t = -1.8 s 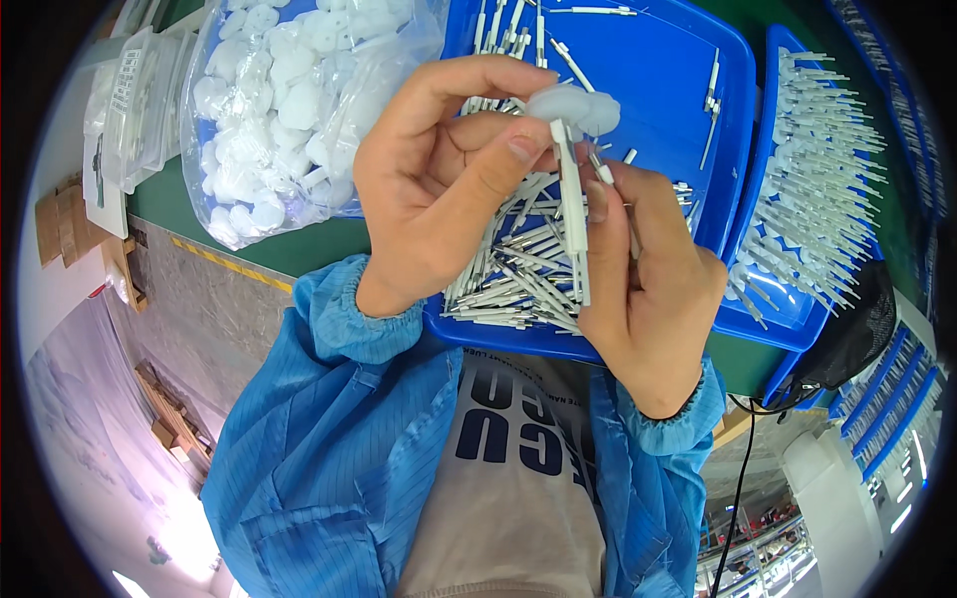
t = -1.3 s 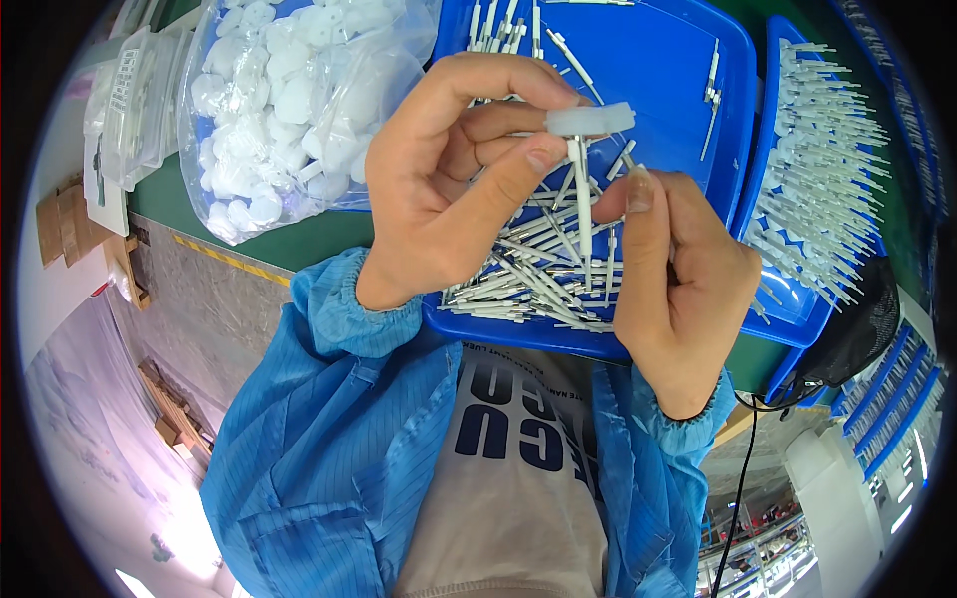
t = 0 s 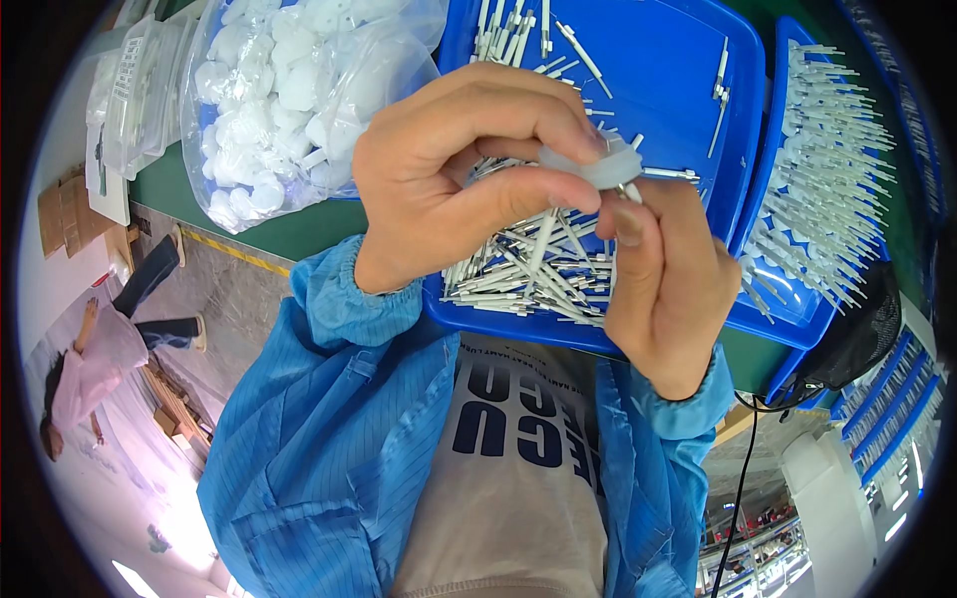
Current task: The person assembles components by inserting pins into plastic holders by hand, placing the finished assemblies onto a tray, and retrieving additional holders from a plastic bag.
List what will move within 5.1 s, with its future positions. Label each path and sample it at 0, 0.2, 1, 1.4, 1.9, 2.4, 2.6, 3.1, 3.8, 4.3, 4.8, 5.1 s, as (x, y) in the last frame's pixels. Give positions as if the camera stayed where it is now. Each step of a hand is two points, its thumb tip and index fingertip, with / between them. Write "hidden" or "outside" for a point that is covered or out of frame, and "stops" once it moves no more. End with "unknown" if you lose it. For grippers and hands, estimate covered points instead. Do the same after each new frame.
translucent white plastic holder: (598, 163) (615, 172) (583, 300) (706, 383) (758, 288) stops
translucent white plastic holder: hidden hidden hidden hidden (641, 317) (638, 220) (625, 160) (617, 147) (618, 177) (601, 145) (588, 161) (542, 152)
white metal-tipped pin: hidden hidden hidden hidden hidden hidden (629, 204) (643, 196) (636, 213) (617, 174) (641, 190) (656, 201)
left hand: (575, 196)/(572, 138) (601, 221)/(589, 153) (551, 318)/(570, 318) (665, 406)/(699, 341) (638, 333)/(651, 316) (623, 254)/(646, 202) (598, 181)/(630, 134) (597, 162)/(601, 111) (600, 187)/(611, 151) (589, 162)/(589, 134) (578, 165)/(579, 140) (525, 161)/(526, 138)
right hand: (594, 207)/(602, 186) (616, 212)/(621, 182) (596, 306)/(598, 292) (688, 375)/(726, 358) (755, 314)/(779, 298) (680, 264)/(683, 231) (655, 248)/(659, 219) (627, 204)/(634, 200) (626, 226)/(635, 225) (601, 204)/(610, 197) (591, 210)/(583, 188) (512, 216)/(514, 200)

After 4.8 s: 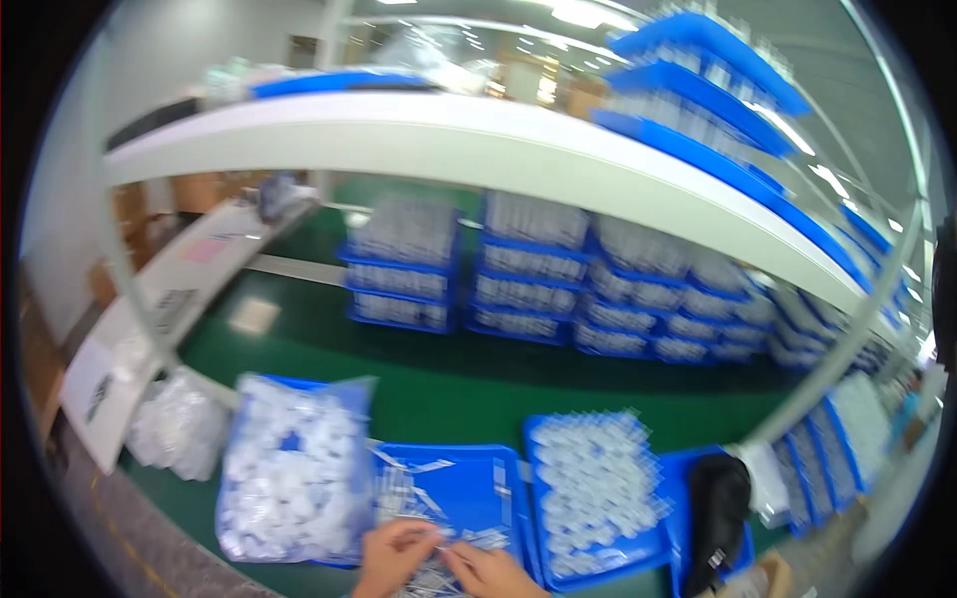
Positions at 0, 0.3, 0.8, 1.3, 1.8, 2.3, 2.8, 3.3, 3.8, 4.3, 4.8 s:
translucent white plastic holder: (441, 534) (420, 536) (437, 519) (444, 502) (443, 501) (439, 501) (442, 506) (443, 513) (447, 525) (464, 543) (435, 506)
white metal-tipped pin: (468, 536) (476, 537) (488, 539) (454, 523) (456, 519) (481, 525) (464, 511) (463, 522) (459, 527) (454, 532) (450, 538)
left hand: (437, 536)/(434, 525) (412, 541)/(410, 531) (430, 526)/(431, 515) (433, 500)/(436, 486) (431, 505)/(433, 493) (439, 514)/(436, 495) (448, 518)/(437, 492) (450, 531)/(437, 504) (460, 537)/(452, 507) (459, 554)/(454, 541) (420, 510)/(421, 490)
right hand: (448, 553)/(443, 546) (413, 568)/(412, 562) (492, 539)/(485, 543) (452, 528)/(449, 520) (455, 526)/(454, 523) (467, 520)/(466, 520) (459, 513)/(457, 514) (454, 526)/(455, 517) (470, 545)/(466, 529) (477, 536)/(476, 547) (477, 554)/(480, 541)

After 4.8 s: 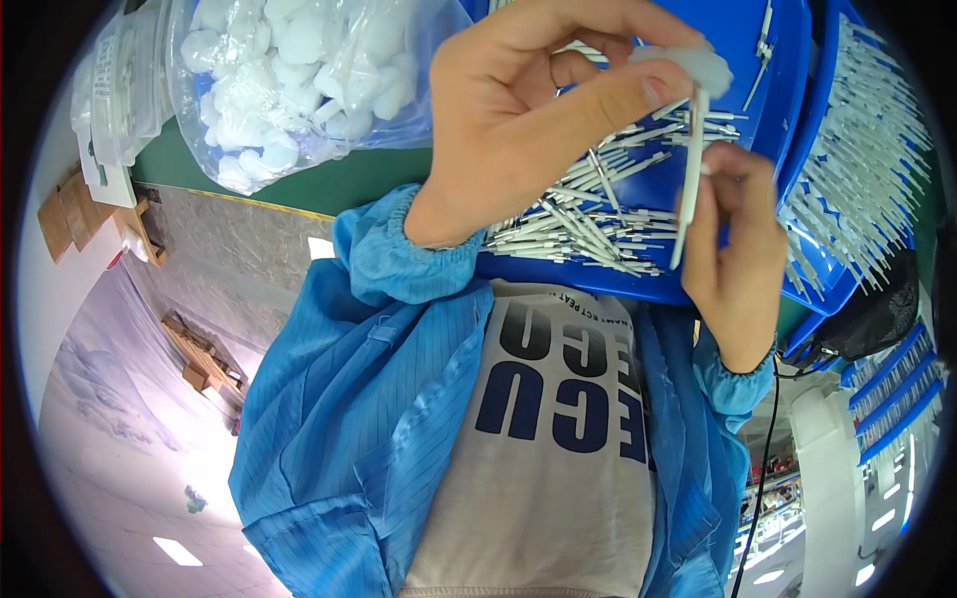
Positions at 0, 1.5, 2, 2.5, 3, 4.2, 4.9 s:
translucent white plastic holder: (685, 70) (696, 128) (710, 186) (679, 173) (695, 134) (682, 108) (710, 158)
white metal-tipped pin: (691, 176) (649, 207) (651, 210) (652, 214) (654, 217) (650, 187) hidden
white metal-tipped pin: hidden (720, 156) (713, 178) (705, 200) (696, 223) (665, 174) hidden
white metal-tipped pin: hidden hidden hidden hidden (662, 202) (706, 132) hidden
left hand: (638, 60)/(654, 8) (672, 132)/(690, 80) (692, 222)/(741, 174) (640, 178)/(664, 178) (659, 147)/(679, 98) (655, 134)/(660, 75) (652, 184)/(667, 134)
right hand: (685, 185)/(703, 164) (706, 181)/(684, 175) (658, 185)/(690, 156) (715, 176)/(665, 194) (669, 217)/(679, 202) (691, 152)/(683, 150) (671, 168)/(700, 156)

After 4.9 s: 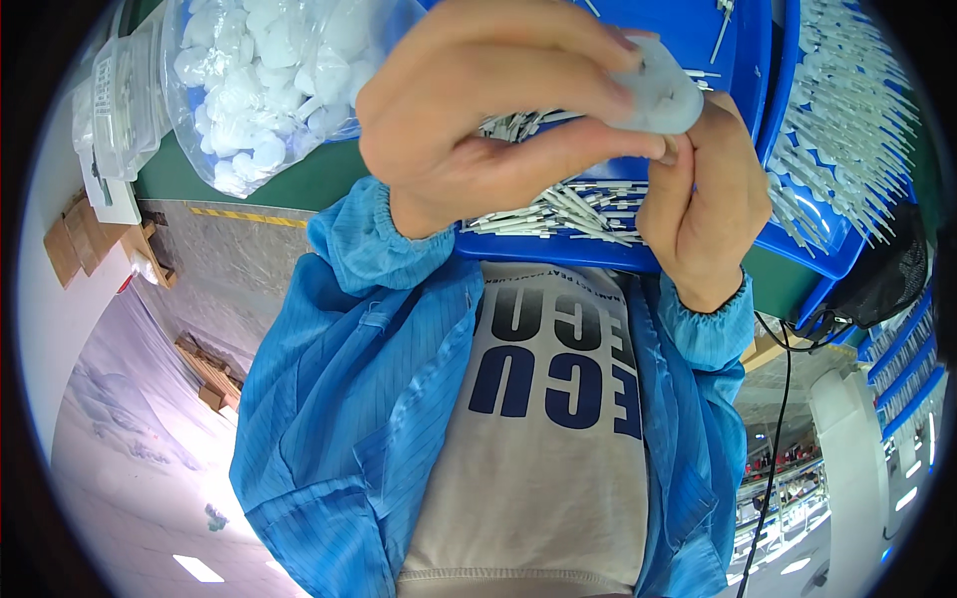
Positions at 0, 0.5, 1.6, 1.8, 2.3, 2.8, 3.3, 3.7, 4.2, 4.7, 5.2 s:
translucent white plastic holder: (653, 90) (623, 75) (871, 295) (811, 226) stops
clear plastic bag of white holders: (277, 82) (277, 82) (277, 82) (277, 82) (301, 18) (286, 32) (319, 85) (318, 96) (321, 99) (323, 96) (280, 83)
handful of white plastic holders: hidden hidden hidden hidden hidden hidden hidden hidden hidden outside (177, 61)
left hand: (611, 136)/(602, 73) (621, 90)/(653, 46) (584, 242)/(592, 106) (304, 43)/(300, 12) outside outside (342, 72)/outside (362, 61)/outside (395, 54)/outside outside unknown
right hand: (628, 118)/(652, 96) (655, 135)/(654, 111) (835, 284)/(855, 281) (805, 230)/(830, 215) (834, 277)/(837, 260) (844, 298)/(836, 274) (850, 293)/(842, 271) (852, 292)/(844, 269) (854, 292)/(846, 268) (853, 312)/(838, 270) (814, 363)/(754, 282)

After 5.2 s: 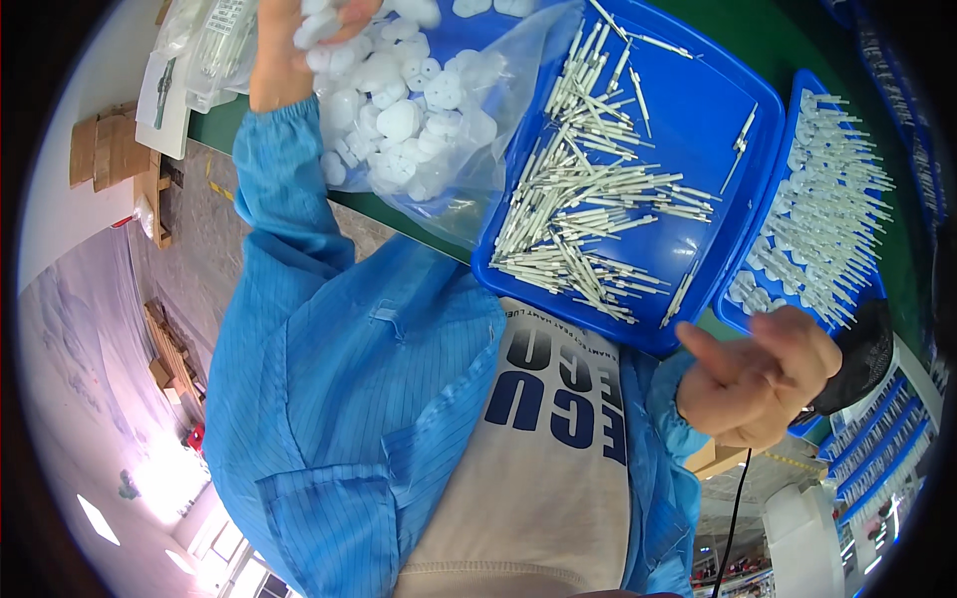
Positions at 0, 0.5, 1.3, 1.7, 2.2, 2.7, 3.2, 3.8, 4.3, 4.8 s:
handful of white plastic holders: (321, 27) (559, 112) (623, 82) (598, 102) (618, 176) stops
translucent white plastic holder: hidden hidden hidden (590, 56) (606, 84) (595, 78) (655, 137) (660, 135) (662, 141) (661, 146)
white metal-tipped pin: hidden hidden hidden hidden hidden hidden (653, 206) (690, 196) (682, 186) (680, 194)
left hand: outside (493, 18)/(628, 2) (644, 55)/(653, 31) (597, 48)/(628, 48) (630, 86)/(643, 67) (589, 54)/(630, 65) (653, 146)/(676, 118) (647, 143)/(661, 104) (647, 150)/(665, 117) (646, 162)/(657, 128)
right hand: (774, 377)/(726, 324) (712, 114)/(690, 148) (654, 171)/(668, 190) (621, 156)/(627, 124) (696, 201)/(698, 228) (772, 208)/(735, 235) (662, 220)/(672, 208) (679, 202)/(677, 202) (659, 180)/(666, 176) (655, 180)/(664, 177)

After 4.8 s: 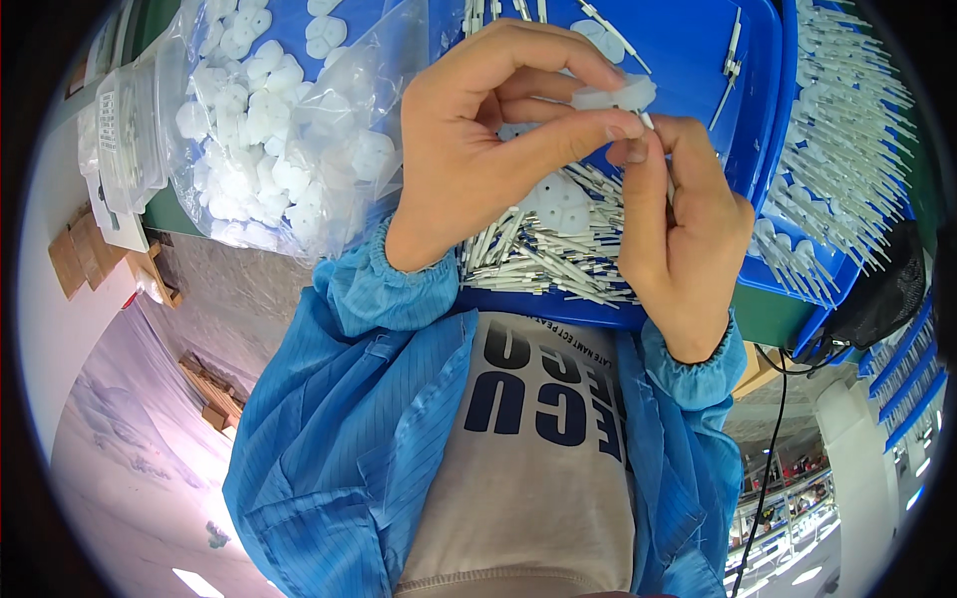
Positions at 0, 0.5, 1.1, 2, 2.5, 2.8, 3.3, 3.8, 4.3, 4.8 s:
translucent white plastic holder: (616, 96) (625, 122) (637, 162) (626, 119) (615, 99) (611, 102) (618, 98) (612, 134) (629, 161) (639, 176)
white metal-tipped pin: (659, 157) (660, 151) (647, 177) (625, 220) (612, 189) (584, 169) (635, 181) (598, 208) (571, 240) hidden
white metal-tipped pin: hidden hidden hidden (702, 162) (729, 111) stops
white metal-tipped pin: hidden hidden hidden hidden hidden (673, 161) (653, 174) (642, 163) (641, 188) hidden
left hand: (601, 123)/(604, 72) (583, 145)/(577, 91) (613, 190)/(647, 152) (599, 124)/(615, 84) (554, 96)/(573, 66) (561, 100)/(585, 68) (563, 98)/(582, 69) (593, 160)/(585, 109) (570, 213)/(560, 132) (618, 212)/(638, 145)
right hand: (620, 143)/(631, 137) (633, 169)/(635, 148) (636, 187)/(648, 166) (701, 172)/(715, 169) (660, 179)/(678, 156) (646, 175)/(679, 151) (625, 162)/(639, 163) (624, 181)/(625, 171) (629, 197)/(626, 168) (638, 202)/(648, 175)

